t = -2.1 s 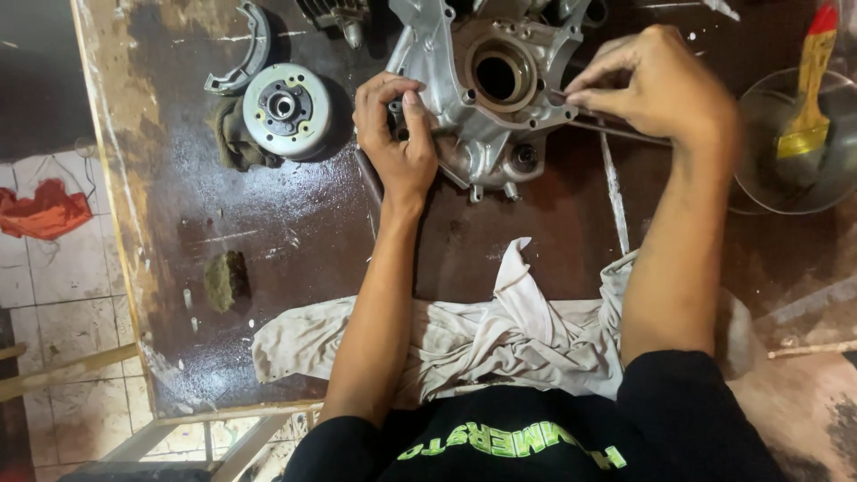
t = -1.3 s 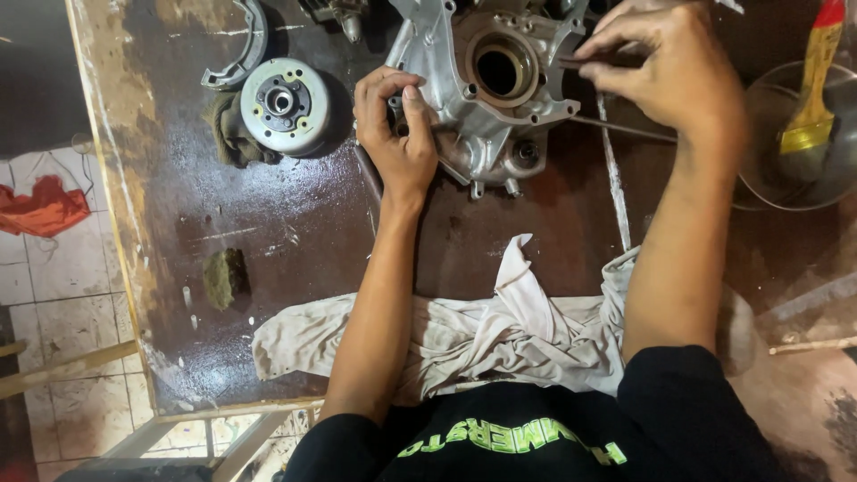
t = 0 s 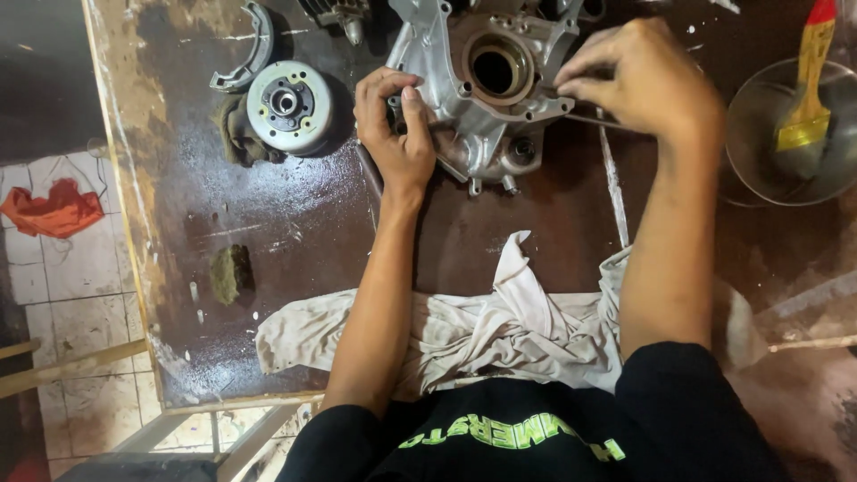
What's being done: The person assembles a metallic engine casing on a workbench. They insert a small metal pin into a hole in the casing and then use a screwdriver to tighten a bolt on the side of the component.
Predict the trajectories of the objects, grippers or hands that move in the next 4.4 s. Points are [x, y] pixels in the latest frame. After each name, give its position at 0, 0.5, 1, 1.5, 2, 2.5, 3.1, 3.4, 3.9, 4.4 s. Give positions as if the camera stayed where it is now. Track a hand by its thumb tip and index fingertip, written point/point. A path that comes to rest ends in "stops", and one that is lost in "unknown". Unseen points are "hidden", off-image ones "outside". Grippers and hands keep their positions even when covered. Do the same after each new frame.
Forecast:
thin dark folded sandpaper strip: [554, 91] [565, 48] [557, 70] [551, 64] [557, 58] [554, 77] [554, 76] [557, 77] [558, 65] [586, 89]
right hand: [566, 88]/[561, 76] [571, 61]/[565, 51] [568, 67]/[565, 55] [562, 63]/[561, 52] [567, 78]/[561, 56] [567, 89]/[557, 64] [581, 95]/[555, 74] [578, 79]/[564, 54] [580, 85]/[563, 63] [615, 109]/[595, 86]

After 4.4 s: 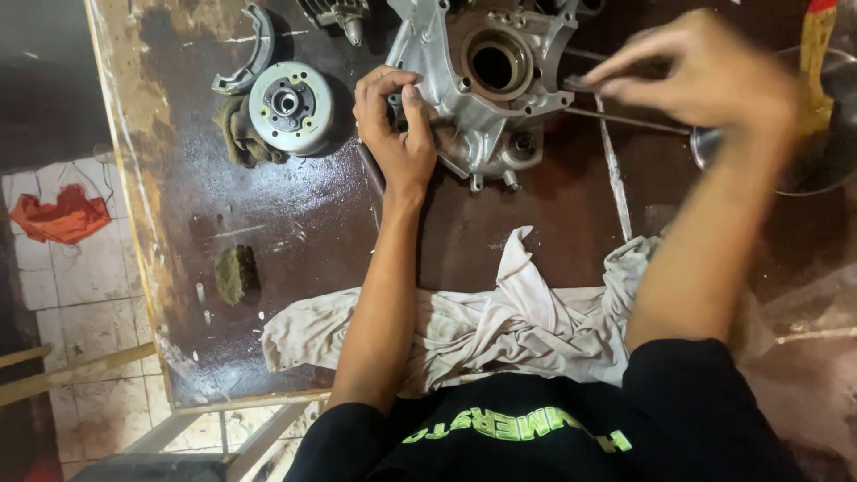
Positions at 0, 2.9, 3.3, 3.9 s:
thin dark folded sandpaper strip: [584, 86] hidden outside outside
left hand: [409, 88]/[412, 82] [435, 65]/[429, 56] stops

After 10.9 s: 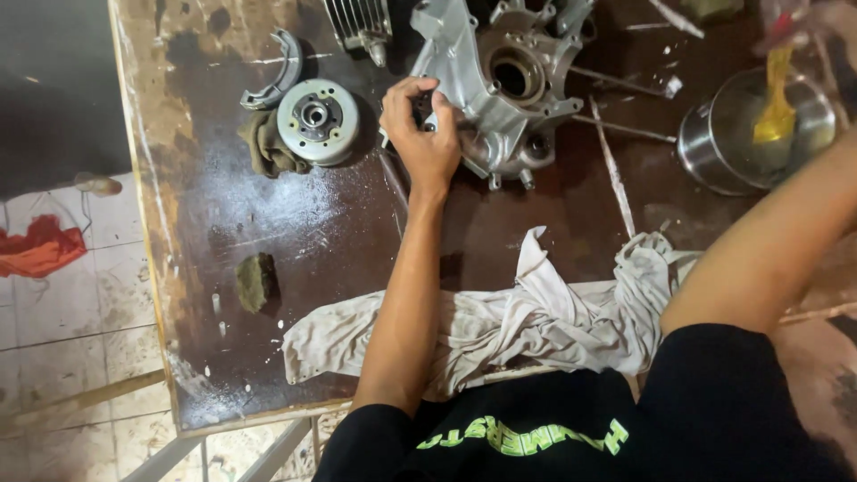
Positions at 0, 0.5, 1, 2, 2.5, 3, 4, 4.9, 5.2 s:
thin dark folded sandpaper strip: hidden hidden [791, 76] [622, 47] [615, 48] [634, 23] [594, 15] [620, 31] [598, 41]
right hand: [715, 32]/[734, 32] [731, 131]/[744, 130] [736, 91]/[742, 100] [580, 46]/[585, 35] [582, 43]/[580, 30] [604, 21]/[619, 6] [592, 19]/outside [613, 56]/outside [588, 47]/[592, 42]

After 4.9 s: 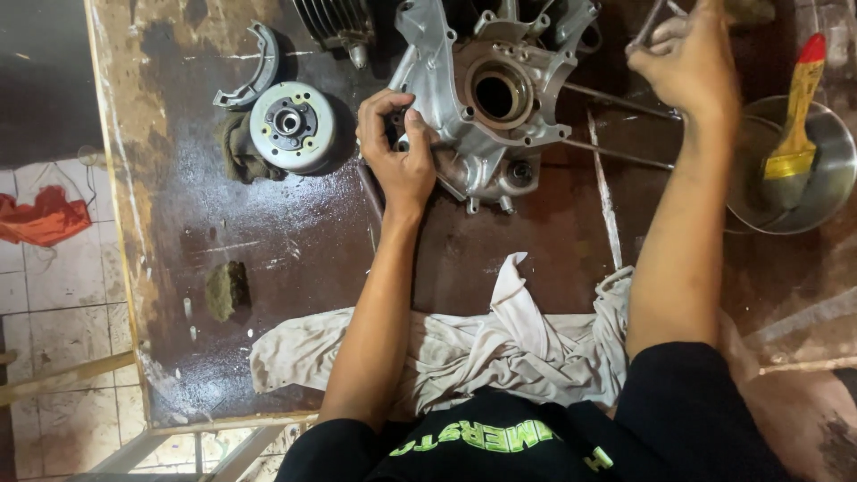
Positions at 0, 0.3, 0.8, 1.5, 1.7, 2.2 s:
thin dark folded sandpaper strip: [648, 24] [623, 33] [602, 37] [612, 32] [601, 41] [594, 62]
right hand: [637, 53]/outside [611, 40]/[616, 35] [601, 46]/[606, 22] [610, 48]/[613, 21] [604, 61]/[603, 42] [607, 62]/[605, 48]

